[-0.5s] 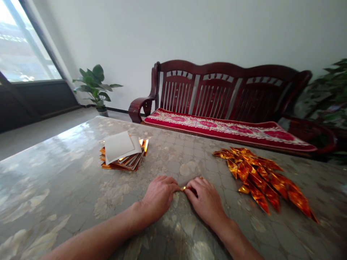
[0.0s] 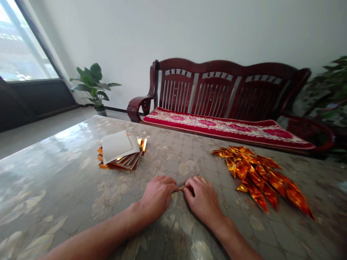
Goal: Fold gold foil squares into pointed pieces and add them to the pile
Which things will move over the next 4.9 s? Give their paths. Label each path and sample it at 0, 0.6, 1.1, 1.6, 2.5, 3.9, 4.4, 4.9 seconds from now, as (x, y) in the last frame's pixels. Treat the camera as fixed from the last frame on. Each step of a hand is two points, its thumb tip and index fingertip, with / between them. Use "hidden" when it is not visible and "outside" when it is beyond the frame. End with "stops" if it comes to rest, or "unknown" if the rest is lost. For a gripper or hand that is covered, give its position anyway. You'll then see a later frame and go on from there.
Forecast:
left hand: (170, 191)/(181, 194) (168, 189)/(179, 191) (177, 184)/(178, 186) (176, 183)/(178, 186) (176, 183)/(177, 187) (177, 186)/(177, 187) (179, 187)/(180, 187) (178, 203)/(183, 196)
right hand: (187, 187)/(187, 190) (187, 187)/(187, 190) (188, 187)/(188, 190) (187, 186)/(188, 189) (188, 186)/(188, 189) (190, 186)/(188, 184) stops

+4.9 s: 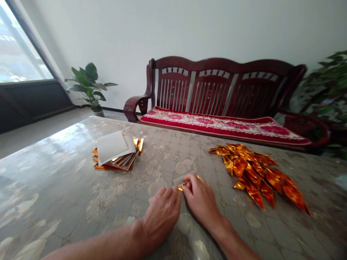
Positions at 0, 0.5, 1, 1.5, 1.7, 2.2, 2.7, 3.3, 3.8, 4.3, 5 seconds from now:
left hand: (175, 202)/(180, 196) (175, 209)/(181, 196) (177, 207)/(183, 194) (178, 209)/(185, 196) (177, 210)/(185, 197) (176, 205)/(182, 196) (175, 204)/(181, 198) (175, 204)/(183, 193) (176, 203)/(183, 194) (174, 201)/(184, 189) (174, 201)/(180, 195)
right hand: (187, 186)/(184, 182) (188, 185)/(184, 182) (187, 186)/(184, 182) (187, 185)/(185, 182) (187, 185)/(184, 182) (191, 189)/(186, 180) (192, 191)/(187, 181) (193, 191)/(188, 183) (193, 190)/(187, 184) (193, 191)/(187, 190) (191, 190)/(184, 189)

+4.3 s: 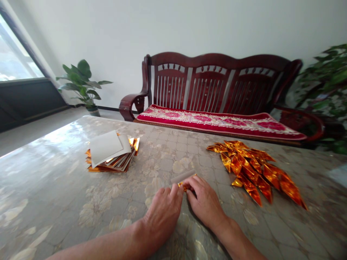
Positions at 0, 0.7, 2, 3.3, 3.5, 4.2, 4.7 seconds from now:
gold foil paper square: (183, 184) (182, 185) (182, 184) (181, 186) (181, 186) (190, 181) (189, 184)
left hand: (172, 201)/(182, 188) (171, 200)/(178, 194) (169, 201)/(174, 198) (172, 197)/(179, 193) (174, 196)/(179, 193) (176, 200)/(183, 198) (191, 217)/(190, 200)
right hand: (191, 190)/(184, 190) (189, 189)/(181, 189) (188, 189)/(180, 187) (189, 186)/(183, 188) (187, 186)/(183, 186) (203, 179)/(200, 178) (196, 178)/(196, 175)

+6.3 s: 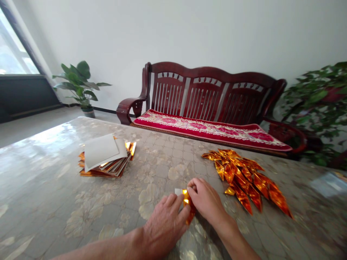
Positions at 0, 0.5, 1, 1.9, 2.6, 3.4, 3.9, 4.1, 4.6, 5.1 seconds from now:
gold foil paper square: (186, 199) (188, 204) (189, 206) (187, 207) (187, 208) (187, 207) (187, 208) (186, 208) (187, 209) (188, 210)
left hand: (185, 222)/(186, 218) (189, 227)/(192, 212) (189, 226)/(191, 213) (188, 227)/(186, 210) (188, 225)/(185, 210) (188, 224)/(185, 210) (188, 224)/(185, 210) (187, 224)/(185, 210) (188, 224)/(185, 208) (188, 225)/(186, 205)
right hand: (191, 187)/(189, 188) (192, 191)/(192, 191) (191, 192)/(191, 195) (191, 195)/(186, 198) (191, 196)/(185, 198) (191, 196)/(183, 196) (190, 196)/(183, 196) (190, 196)/(183, 196) (191, 198)/(185, 201) (195, 200)/(189, 200)

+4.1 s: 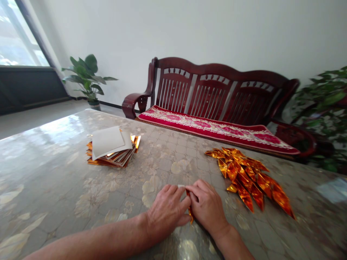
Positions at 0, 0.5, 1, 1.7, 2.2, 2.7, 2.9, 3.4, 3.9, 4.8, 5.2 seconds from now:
left hand: (188, 216)/(186, 202) (189, 216)/(187, 201) (189, 217)/(187, 198) (189, 216)/(189, 202) (189, 216)/(189, 202) (187, 216)/(190, 200) (186, 216)/(189, 199) (185, 218)/(187, 200) (185, 218)/(186, 200) (185, 211)/(183, 215) (187, 212)/(186, 210)
right hand: (193, 190)/(185, 190) (193, 192)/(187, 194) (197, 195)/(191, 194) (200, 196)/(194, 196) (199, 196)/(195, 195) (197, 195)/(193, 197) (196, 196)/(191, 197) (196, 198)/(190, 198) (196, 198)/(192, 203) stops

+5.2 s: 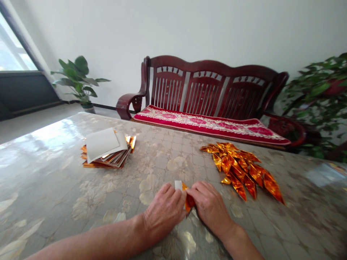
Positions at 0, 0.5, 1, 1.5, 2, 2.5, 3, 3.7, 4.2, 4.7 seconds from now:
left hand: (184, 206)/(183, 204) (186, 207)/(183, 201) (183, 204)/(182, 202) (184, 205)/(183, 204) (186, 204)/(182, 204) (186, 204)/(183, 203) (188, 206)/(188, 200) (183, 197)/(189, 192) (186, 201)/(189, 192) (185, 203)/(187, 190)
right hand: (190, 193)/(188, 198) (192, 190)/(183, 185) (190, 190)/(183, 187) (190, 189)/(181, 183) (195, 190)/(185, 188) (196, 195)/(190, 197) (203, 195)/(191, 196) (189, 200)/(190, 204) (189, 198)/(190, 196) (190, 194)/(190, 195)

